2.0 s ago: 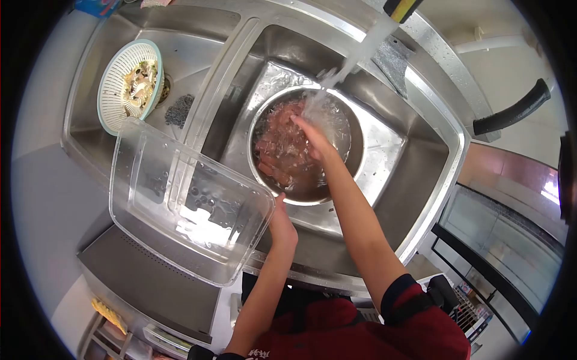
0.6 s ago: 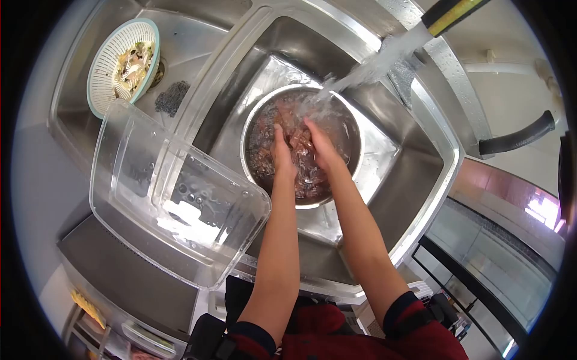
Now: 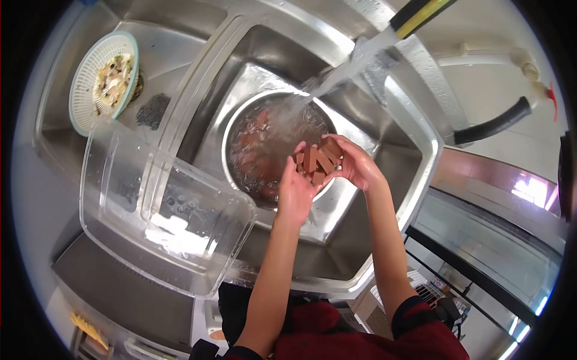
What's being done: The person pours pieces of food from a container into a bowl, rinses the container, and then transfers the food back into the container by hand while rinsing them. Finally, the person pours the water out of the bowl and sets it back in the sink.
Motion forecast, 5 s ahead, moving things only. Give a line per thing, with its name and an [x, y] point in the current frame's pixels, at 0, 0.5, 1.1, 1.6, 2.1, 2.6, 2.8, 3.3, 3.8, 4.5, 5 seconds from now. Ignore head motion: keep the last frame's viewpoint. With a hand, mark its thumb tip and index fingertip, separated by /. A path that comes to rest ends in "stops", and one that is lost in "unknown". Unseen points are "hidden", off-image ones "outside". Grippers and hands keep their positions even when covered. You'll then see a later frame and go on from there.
handful of reddish-brown food blocks: [317, 161] [171, 200] [306, 126] [316, 89] [343, 94] [295, 81] [318, 99] [124, 201] [116, 189] stops
left hand: [289, 157]/[304, 144] [119, 235]/[127, 193] [248, 121]/[274, 101] [287, 66]/[310, 60] [314, 66]/[338, 63] [269, 66]/[282, 45] [279, 77]/[294, 58] [95, 230]/[104, 203] [81, 247]/[88, 222] [274, 161]/[251, 151] [250, 150]/[266, 151]
right hand: [341, 141]/[325, 139] [155, 200]/[148, 169] [336, 106]/[319, 96] [364, 79]/[350, 70] [394, 87]/[381, 78] [348, 66]/[331, 51] [359, 81]/[349, 71] [107, 186]/[110, 170] [109, 198]/[103, 168] [305, 147]/[308, 138] [298, 137]/[288, 145]

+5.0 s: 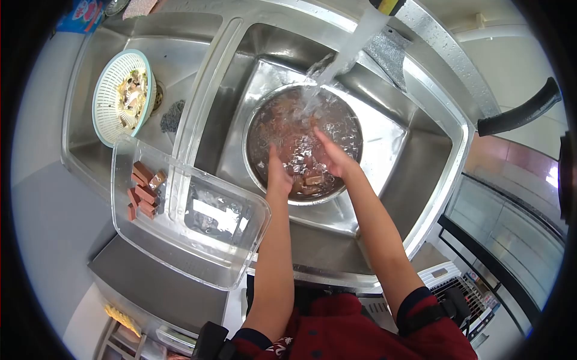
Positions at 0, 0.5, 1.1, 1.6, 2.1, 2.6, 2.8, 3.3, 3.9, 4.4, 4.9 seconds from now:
handful of reddish-brown food blocks: hidden [309, 158] [315, 76] [314, 90] [338, 75] [329, 84] [329, 85] [340, 103] [195, 205] [170, 219] [170, 219]
left hand: [271, 143]/[289, 142] [278, 146]/[302, 143] [265, 65]/[302, 56] [282, 66]/[299, 57] [292, 51]/[313, 42] [293, 56]/[317, 38] [279, 60]/[302, 43] [274, 88]/[311, 57] [145, 221]/[148, 195] [129, 258]/[133, 233] [325, 175]/[297, 160]
right hand: [317, 128]/[310, 135] [325, 142]/[312, 140] [341, 53]/[316, 52] [354, 66]/[333, 56] [375, 57]/[354, 49] [369, 59]/[344, 44] [370, 60]/[343, 41] [384, 72]/[349, 50] [165, 187]/[156, 177] [155, 207]/[145, 189] [329, 129]/[333, 121]

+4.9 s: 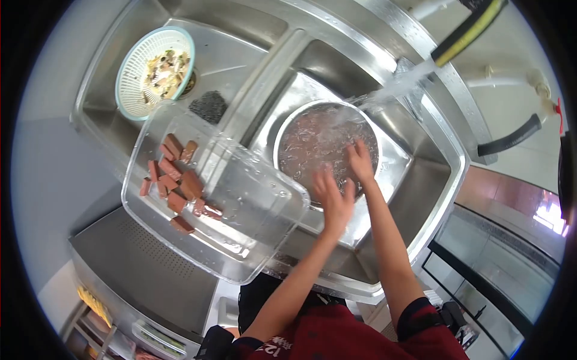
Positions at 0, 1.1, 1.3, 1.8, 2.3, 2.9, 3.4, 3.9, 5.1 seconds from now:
handful of reddish-brown food blocks: hidden [327, 162] [327, 166] [324, 185] [353, 125] [357, 104] [370, 103] [366, 106] [377, 107]
left hand: [349, 182]/[327, 165] [306, 143]/[322, 138] [301, 149]/[311, 146] [314, 166]/[320, 165] [333, 111]/[348, 100] [331, 85]/[357, 72] [354, 81]/[373, 73] stops
right hand: [350, 145]/[352, 140] [352, 154]/[343, 152] [356, 155]/[347, 151] [337, 165]/[327, 165] [392, 118]/[378, 106] [396, 95]/[380, 81] [401, 94]/[395, 88] [411, 90]/[394, 81] [415, 93]/[403, 80]

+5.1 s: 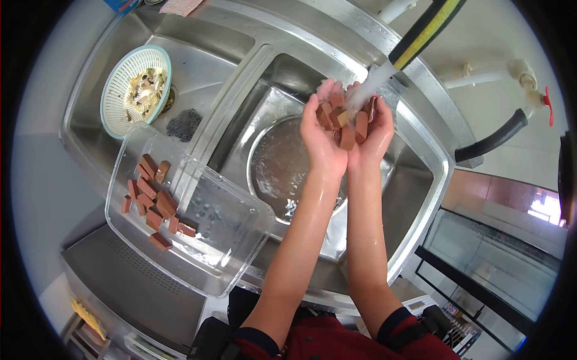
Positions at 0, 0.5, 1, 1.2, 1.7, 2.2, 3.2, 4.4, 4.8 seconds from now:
round steel bowl: [298, 170] [298, 170] [298, 170] [302, 171] [296, 193] [298, 188] stops
handful of reddish-brown food blocks: [345, 118] [224, 207] [185, 224] [185, 224] hidden hidden hidden hidden hidden
handful of reddish-brown food blocks: hidden hidden hidden hidden hidden hidden [293, 174] [332, 127] [336, 125]
left hand: [312, 97]/[330, 83] [176, 219]/[184, 192] [134, 255]/[139, 234] [281, 267]/[293, 257] [312, 225]/[309, 209] [291, 232]/[289, 218] [288, 153]/[294, 152] [310, 109]/[324, 98] [330, 106]/[337, 94]
right hand: [381, 100]/[369, 89] [223, 180]/[212, 166] [331, 152]/[327, 141] [345, 179]/[356, 175] [331, 229]/[336, 229] [304, 116]/[305, 106] [307, 155]/[301, 153] [369, 116]/[354, 107] [361, 107]/[343, 94]

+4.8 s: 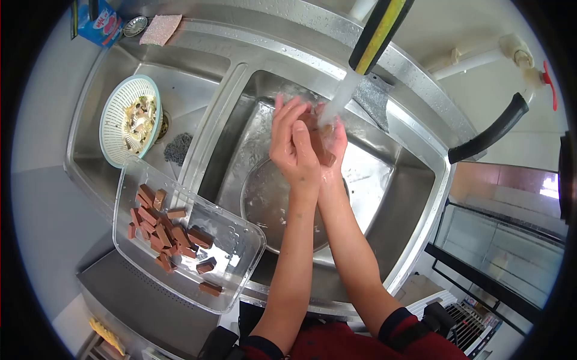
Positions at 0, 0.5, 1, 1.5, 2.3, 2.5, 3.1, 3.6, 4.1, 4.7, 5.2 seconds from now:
handful of reddish-brown food blocks: [320, 137] [333, 136] [319, 121] [346, 142] [213, 243] [213, 243] [213, 243] [213, 243] hidden hidden hidden
handful of reddish-brown food blocks: hidden hidden hidden hidden hidden hidden [296, 220] [298, 208] [321, 131] [326, 110] [318, 120]
left hand: [299, 123]/[308, 108] [286, 113]/[311, 94] [276, 103]/[291, 88] [281, 137]/[294, 119] [168, 299]/[179, 279] [314, 276]/[312, 254] [280, 204]/[273, 203] [282, 200]/[293, 195] [280, 115]/[292, 103] [283, 99]/[300, 84] [293, 101]/[308, 89]
right hand: [341, 115]/[319, 105] [363, 109]/[345, 98] [339, 100]/[322, 89] [342, 123]/[323, 117] [275, 217]/[268, 201] [325, 188]/[326, 181] [304, 199]/[291, 207] [311, 201]/[305, 199] [369, 125]/[351, 117] [379, 94]/[356, 76] [381, 106]/[370, 93]

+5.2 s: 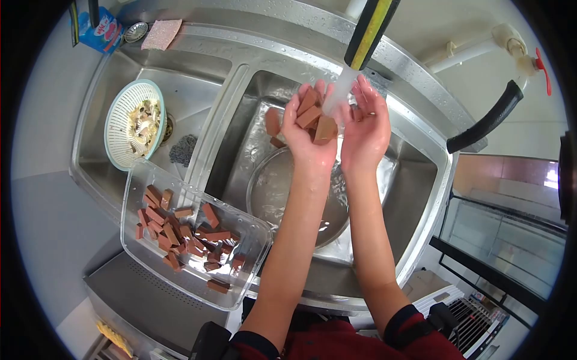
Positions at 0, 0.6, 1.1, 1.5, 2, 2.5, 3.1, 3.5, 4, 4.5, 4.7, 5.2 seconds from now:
handful of reddish-brown food blocks: [319, 115] [319, 114] [335, 108] [206, 244] [184, 232] [184, 232] hidden hidden hidden hidden hidden hidden
reddish-brown food block: [278, 142] [278, 142] [278, 142] [278, 142] [278, 142] [274, 131] [281, 128] [307, 117] [309, 143] [356, 193] [345, 216] hidden
reddish-brown food block: [272, 121] [269, 136] [266, 147] [264, 157] [264, 157] [264, 157] hidden hidden hidden [314, 147] [277, 167] hidden
left hand: [294, 98]/[308, 86] [286, 89]/[292, 76] [272, 103]/[294, 82] [157, 247]/[168, 225] [145, 250]/[154, 235] [149, 266]/[156, 256] [252, 145]/[254, 143] [258, 154]/[264, 151] [271, 146]/[272, 143] [328, 141]/[328, 148] [301, 157]/[303, 166] [200, 292]/[210, 283]
right hand: [379, 99]/[368, 87] [355, 100]/[336, 85] [385, 94]/[349, 70] [220, 213]/[199, 204] [271, 136]/[272, 131] [277, 138]/[277, 132] [278, 132]/[283, 123] [304, 123]/[304, 115] [311, 128]/[305, 128] [359, 181]/[352, 181] [357, 202]/[346, 204] [316, 200]/[316, 187]

